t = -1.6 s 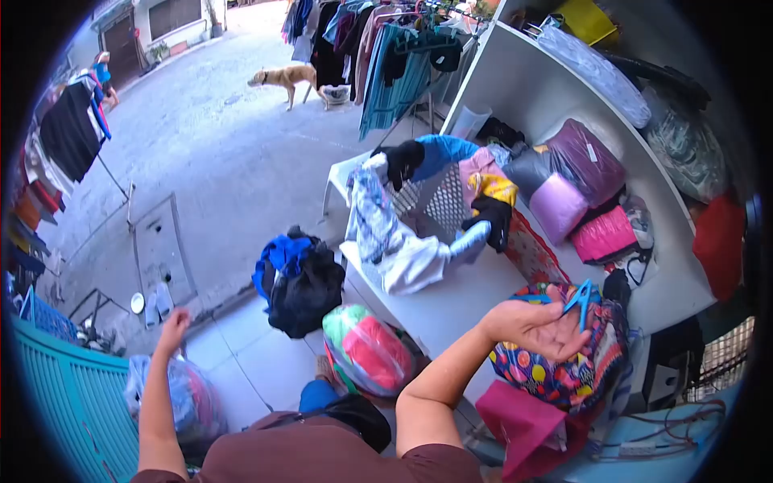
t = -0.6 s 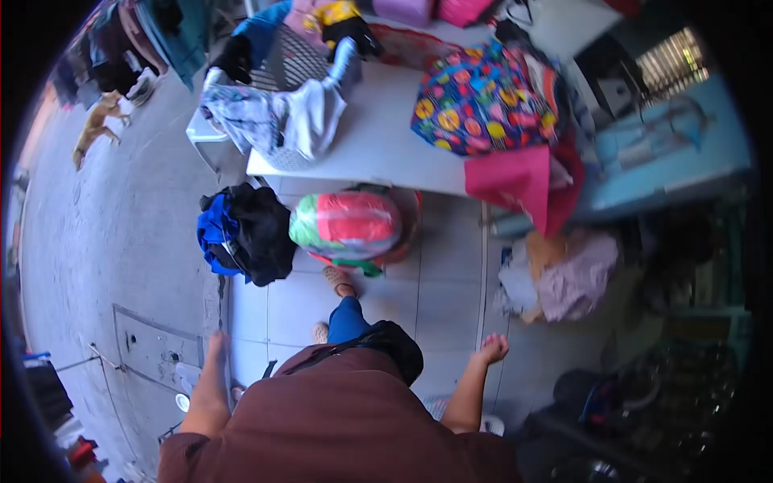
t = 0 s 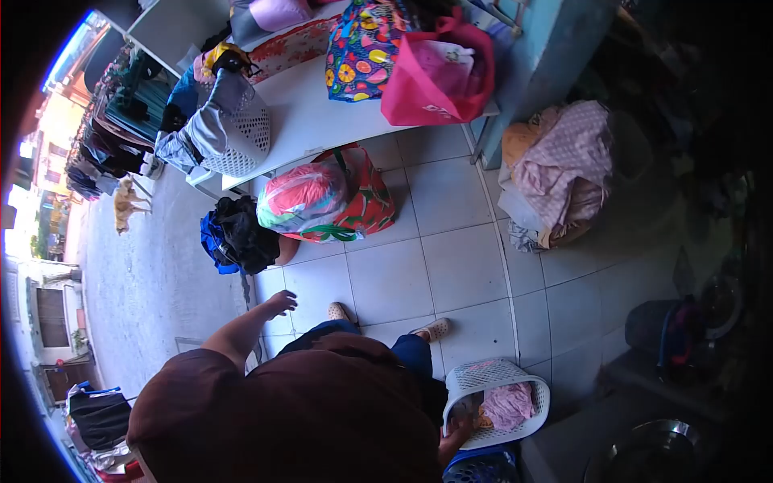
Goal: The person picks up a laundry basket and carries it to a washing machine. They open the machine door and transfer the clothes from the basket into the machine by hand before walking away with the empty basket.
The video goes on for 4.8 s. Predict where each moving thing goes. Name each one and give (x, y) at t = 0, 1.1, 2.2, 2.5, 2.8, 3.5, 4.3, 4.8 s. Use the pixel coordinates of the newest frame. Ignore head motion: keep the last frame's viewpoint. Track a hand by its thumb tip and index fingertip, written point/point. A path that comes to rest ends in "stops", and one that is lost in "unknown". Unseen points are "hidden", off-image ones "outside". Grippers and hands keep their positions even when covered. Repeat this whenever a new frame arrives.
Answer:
white perforated laundry basket: (498, 405) hidden (661, 411) stops
pink patterned garment: (508, 405) hidden (594, 411) stops
orange patterned garment: (483, 418) hidden (531, 419) (531, 419) (531, 419) (531, 419) hidden hidden
left hand: (294, 302)/(295, 297) (637, 284)/(635, 283) (633, 245)/(631, 247) (620, 250)/(619, 251) (628, 256)/(627, 257) (628, 268)/(627, 269) (641, 260)/(638, 259) (640, 254)/(637, 256)

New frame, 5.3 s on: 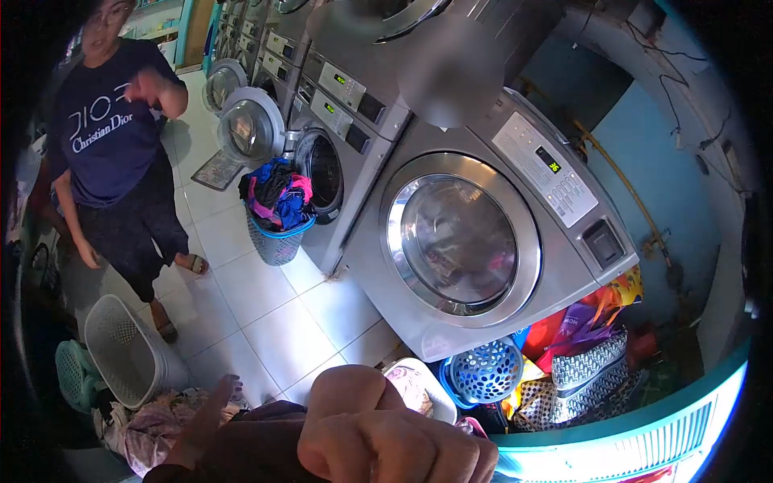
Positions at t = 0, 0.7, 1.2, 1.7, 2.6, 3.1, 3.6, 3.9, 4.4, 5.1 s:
left hand: (240, 385)/(241, 382) (222, 401)/(220, 397) (250, 377)/(246, 373) (252, 359)/(249, 358) (233, 295)/(231, 299) (229, 236)/(228, 240) (241, 177)/(232, 186) (262, 184)/(249, 187) (261, 186)/(248, 190) (274, 181)/(263, 171)
right hand: outside (357, 387)/(310, 422) (466, 177)/(455, 208) (381, 116)/(386, 126) (316, 37)/(308, 37) (257, 152)/(255, 158) (311, 175)/(315, 186) (299, 200)/(303, 203) (303, 203)/(307, 214) (294, 231)/(301, 227)

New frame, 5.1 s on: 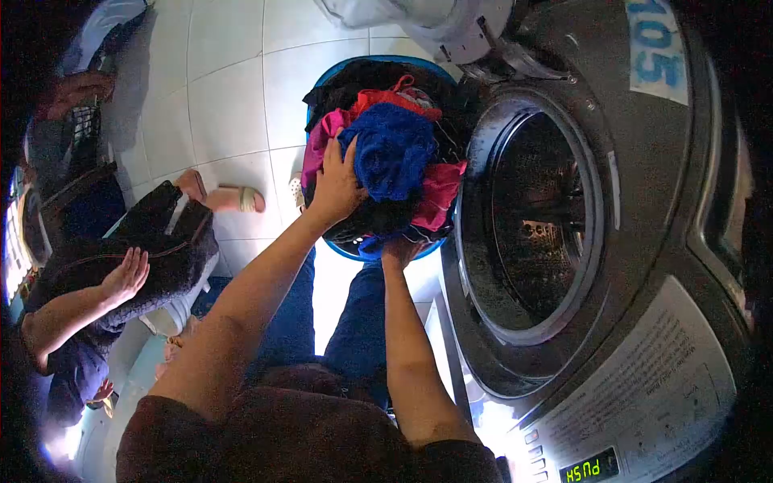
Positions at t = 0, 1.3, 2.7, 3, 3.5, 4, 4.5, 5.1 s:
blue-rimmed basket of colorful clothes: (384, 159) (374, 153) (382, 154) (378, 158) (361, 154) (374, 161) (387, 167) (387, 167)
left hand: (370, 188)/(356, 134) (360, 198)/(356, 147) (343, 186)/(315, 164) (324, 206)/(289, 183) (240, 324)/(241, 320) (248, 336)/(254, 331) (251, 247)/(261, 239) (264, 142)/(281, 138)
right hand: (392, 231)/(411, 224) (407, 90)/(413, 81) (344, 167)/(359, 135) (335, 171)/(356, 136) (316, 176)/(337, 138) (81, 363)/(88, 356) unknown

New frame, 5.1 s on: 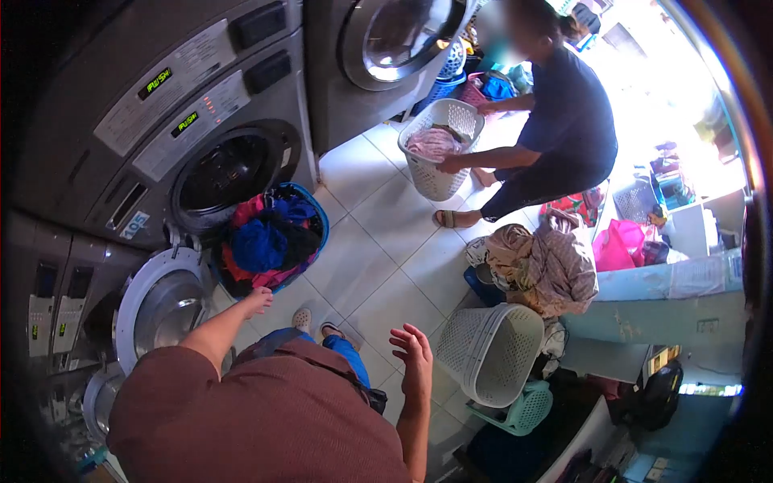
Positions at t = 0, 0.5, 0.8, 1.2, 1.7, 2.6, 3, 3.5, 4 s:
blue-rimmed basket of colorful clothes: (273, 239) (273, 239) (273, 239) (271, 243) (274, 248) (334, 308) (379, 384) (388, 424) (376, 407)
left hand: (273, 296)/(273, 292) (256, 303)/(254, 299) (245, 285)/(234, 283) (234, 292)/(221, 297) (234, 290)/(231, 292) (275, 300)/(271, 294) (319, 362)/(315, 349) (336, 400)/(332, 383) (313, 333)/(305, 314)
right hand: (412, 338)/(406, 327) (371, 307)/(366, 304) (353, 272)/(353, 271) (310, 255)/(314, 257) (309, 258)/(313, 257) (348, 348)/(350, 347) (383, 424)/(384, 417) (386, 456)/(381, 449) (329, 448)/(331, 445)

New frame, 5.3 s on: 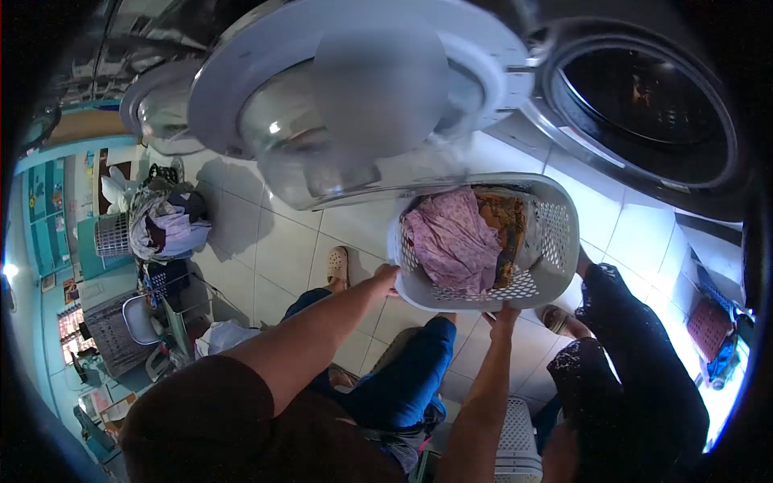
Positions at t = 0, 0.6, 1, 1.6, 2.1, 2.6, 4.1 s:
white perforated laundry basket: (483, 242) (391, 261) (374, 278) (335, 235) (284, 207) (276, 204) (320, 150)
round washing machine door: (356, 103) (356, 103) (356, 103) (356, 103) (356, 103) (393, 148) (660, 158)
pink patterned garment: (453, 239) (361, 253) (349, 261) (310, 225) (267, 190) (260, 188) (302, 144)
orange patterned garment: (502, 229) (401, 251) (380, 269) (336, 229) (285, 200) (276, 199) (338, 136)
left hand: (402, 267)/(402, 273) (305, 262)/(306, 264) (291, 261)/(290, 249) (262, 227)/(262, 229) (236, 188)/(239, 185) (230, 178)/(237, 182) (257, 149)/(264, 148)
right hand: (506, 296)/(513, 298) (380, 318)/(382, 317) (347, 323)/(349, 319) (298, 283)/(303, 281) (225, 238)/(234, 231) (205, 148)/(183, 139) (375, 150)/(397, 141)

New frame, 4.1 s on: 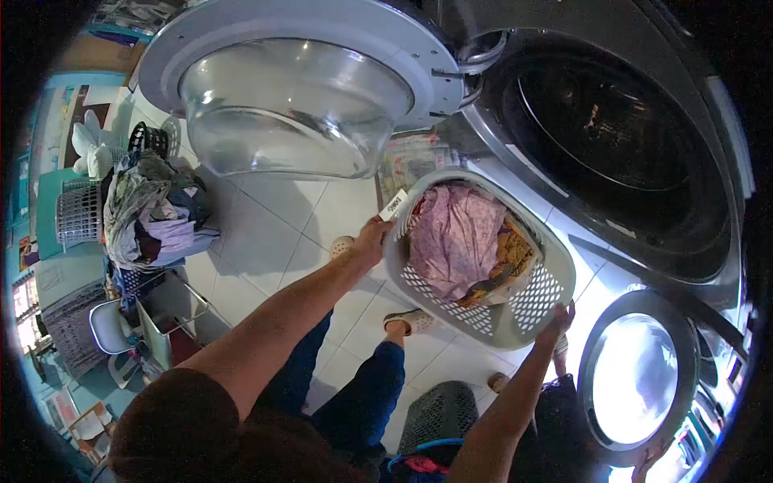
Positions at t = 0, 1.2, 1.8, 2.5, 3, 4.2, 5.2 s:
white perforated laundry basket: (478, 258) (499, 251) stops
pink patterned garment: (455, 239) (480, 234) (480, 234) (480, 234) (480, 234) (480, 226) (559, 264)
orange patterned garment: (510, 258) (520, 254) (520, 254) (520, 254) (520, 254) (500, 265) (525, 265)
small white paper tag: (394, 205) (459, 246) (560, 355) (698, 308) (706, 291) (709, 305) (709, 305)
left hand: (392, 221)/(392, 216) (468, 244)/(460, 238) (568, 386)/(576, 357) (382, 314)/(391, 283) (367, 328)/(371, 285) (370, 301)/(366, 272) (374, 298)/(369, 272)
right hand: (555, 306)/(566, 298) (443, 270)/(449, 257) (587, 388)/(584, 378) (712, 331)/(715, 333) (721, 305)/(725, 315) (478, 259)/(491, 251) (545, 280)/(532, 276)

